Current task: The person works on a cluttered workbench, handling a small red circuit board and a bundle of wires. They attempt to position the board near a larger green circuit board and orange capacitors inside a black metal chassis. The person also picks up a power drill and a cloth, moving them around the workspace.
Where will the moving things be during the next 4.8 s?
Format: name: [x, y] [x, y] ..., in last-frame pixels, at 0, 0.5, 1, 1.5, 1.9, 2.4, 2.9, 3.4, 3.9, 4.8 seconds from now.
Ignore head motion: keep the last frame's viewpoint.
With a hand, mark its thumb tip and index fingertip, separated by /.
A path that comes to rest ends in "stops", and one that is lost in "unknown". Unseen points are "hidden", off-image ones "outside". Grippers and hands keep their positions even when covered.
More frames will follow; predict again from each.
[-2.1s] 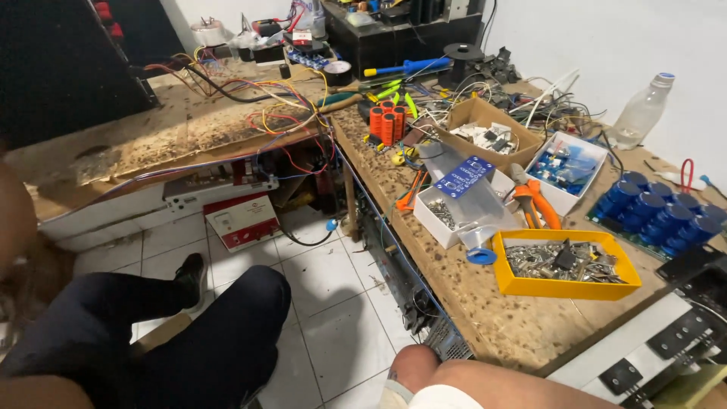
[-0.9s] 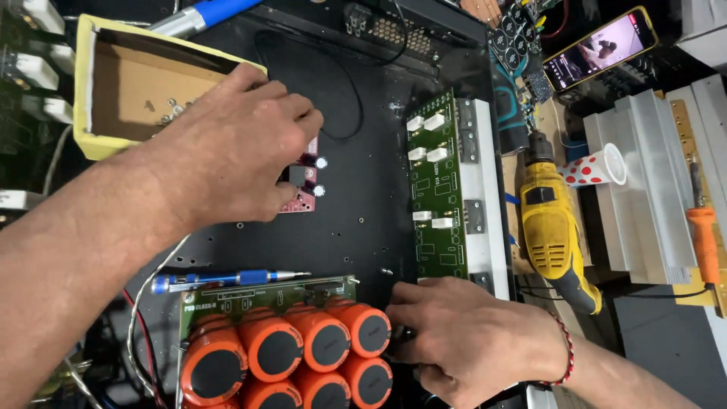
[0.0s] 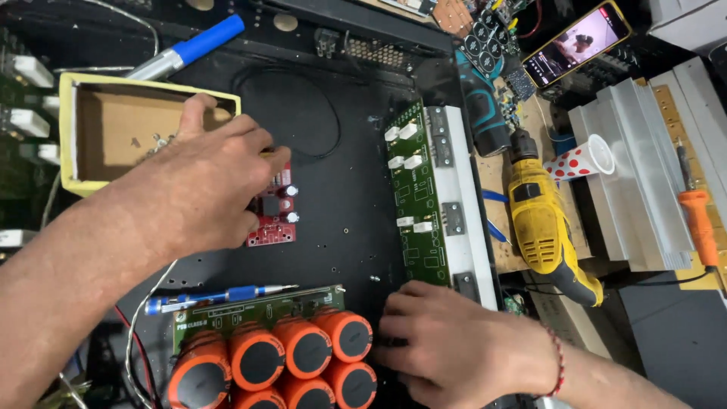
small red circuit board with black wires: [273, 204] [274, 208] [319, 217] [366, 256] [400, 281] [394, 308] [383, 315] [378, 323] [379, 328] [383, 320]
left hand: [239, 212]/[268, 172] [242, 217]/[264, 182] [292, 235]/[330, 174] [348, 283]/[366, 203] [386, 309]/[395, 221] [390, 333]/[394, 246] [370, 290]/[386, 282] [362, 278]/[379, 281] [358, 284]/[374, 287] [364, 277]/[380, 283]
right hand: [406, 377]/[395, 361] [406, 371]/[404, 363] [408, 373]/[405, 380] [513, 335]/[490, 309] [529, 334]/[528, 315] [516, 334]/[520, 314] [513, 332]/[513, 312] [514, 320]/[505, 311] stops

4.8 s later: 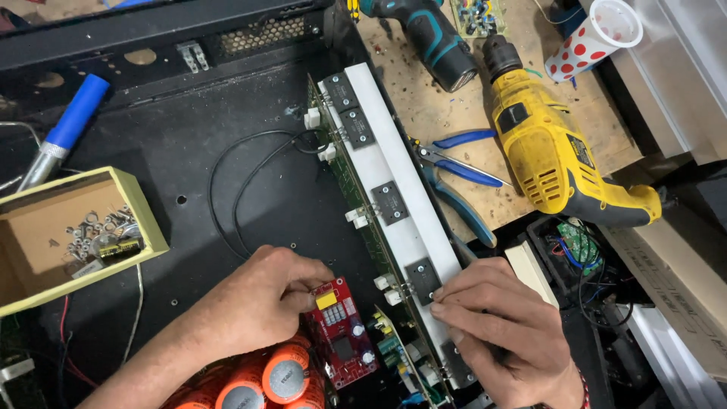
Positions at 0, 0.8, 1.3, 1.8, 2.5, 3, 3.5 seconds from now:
left hand: [309, 295]/[337, 292] [309, 297]/[343, 302] [310, 298]/[335, 303] [304, 298]/[322, 319] [310, 287]/[333, 280] stops
right hand: [448, 326]/[435, 313] [440, 315]/[431, 310] [441, 317]/[430, 308] [438, 314]/[433, 309] [445, 315]/[438, 309] [442, 315]/[432, 308] [406, 313]/[378, 294]

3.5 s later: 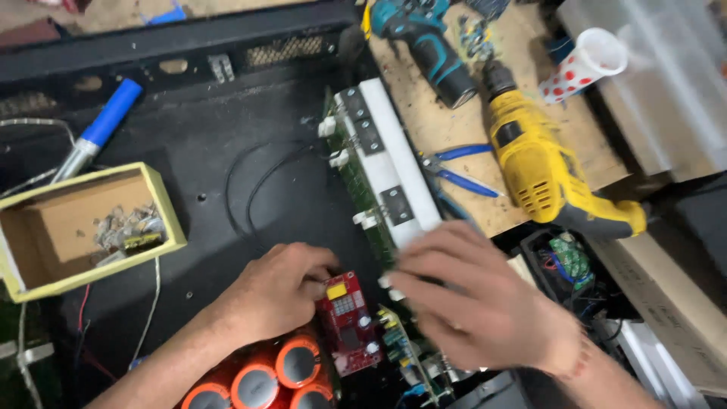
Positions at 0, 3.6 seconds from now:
left hand: [314, 288]/[336, 284] [363, 406]/[366, 384]
right hand: [409, 302]/[385, 285] [332, 314]/[334, 281]

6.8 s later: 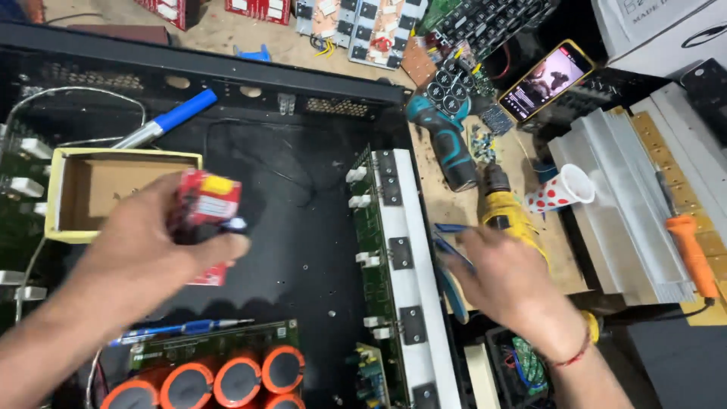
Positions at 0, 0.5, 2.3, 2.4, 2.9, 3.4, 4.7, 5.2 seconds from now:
small red circuit board with black wires: [208, 222] [175, 218] [183, 217] [181, 222] [198, 233] [197, 237] [177, 270] [177, 270]
combination pliers with teal and tan handles: [450, 286] [454, 296] [527, 359] [442, 359] [339, 407] outside [322, 309] [308, 322]
left hand: [247, 243]/[221, 193] [197, 247]/[172, 187] [201, 255]/[152, 179] [194, 261]/[160, 189] [199, 269]/[170, 196] [202, 271]/[170, 191] [269, 295]/[301, 234] [257, 277]/[300, 237]
right hand: [445, 258]/[463, 259] [462, 318]/[457, 274] [648, 244]/[619, 220] [518, 286]/[475, 255] outside outside [313, 219]/[296, 260] [291, 227]/[278, 270]

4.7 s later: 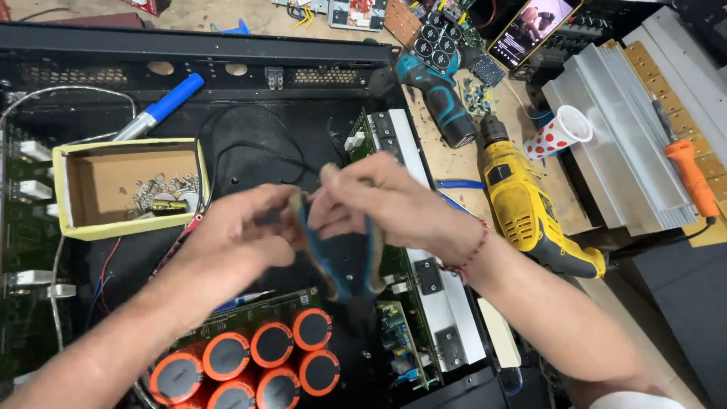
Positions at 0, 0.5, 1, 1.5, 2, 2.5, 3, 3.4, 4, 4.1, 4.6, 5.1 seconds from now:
combination pliers with teal and tan handles: [343, 264] [331, 279] [331, 276] [337, 279] [337, 274] [348, 272] [357, 267] [357, 276] [357, 280] [359, 279] [353, 271] [364, 257]
left hand: [291, 257]/[312, 199] [277, 243]/[311, 203] [275, 242]/[319, 214] [316, 179]/[337, 209] [328, 207]/[348, 203] [322, 223]/[356, 213] [346, 212]/[358, 210] [351, 202]/[353, 216] [344, 200]/[353, 218] [345, 200]/[353, 219] [344, 216]/[355, 204] [356, 201]/[367, 175]
right hand: [324, 176]/[313, 221] [303, 190]/[295, 235] [304, 183]/[297, 230] [301, 176]/[294, 222] [333, 213]/[355, 207] [500, 229]/[513, 191] [487, 266]/[483, 253] [480, 273]/[471, 267] [480, 275]/[472, 268] [480, 275]/[471, 269] [476, 278]/[470, 269] [475, 276]/[462, 271]

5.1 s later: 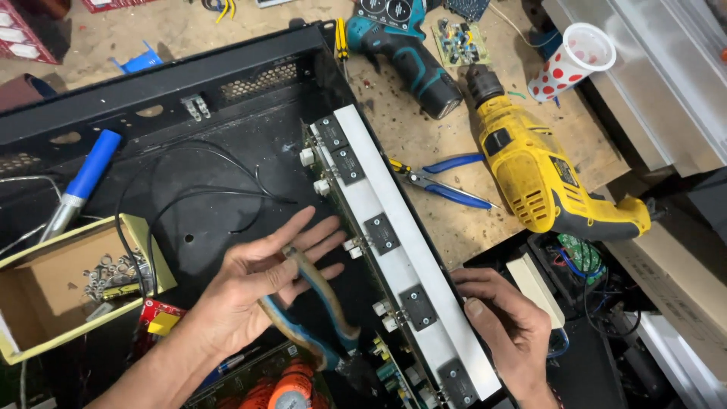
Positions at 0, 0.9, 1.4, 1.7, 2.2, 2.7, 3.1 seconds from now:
combination pliers with teal and tan handles: [321, 324] [271, 270] [277, 255] [281, 253] [279, 259] [279, 252] [287, 248]
left hand: [295, 262]/[313, 211] [220, 237]/[228, 148] [230, 224]/[243, 134] [237, 218]/[256, 133] [232, 226]/[227, 210] [234, 219]/[237, 193] [244, 207]/[264, 154]

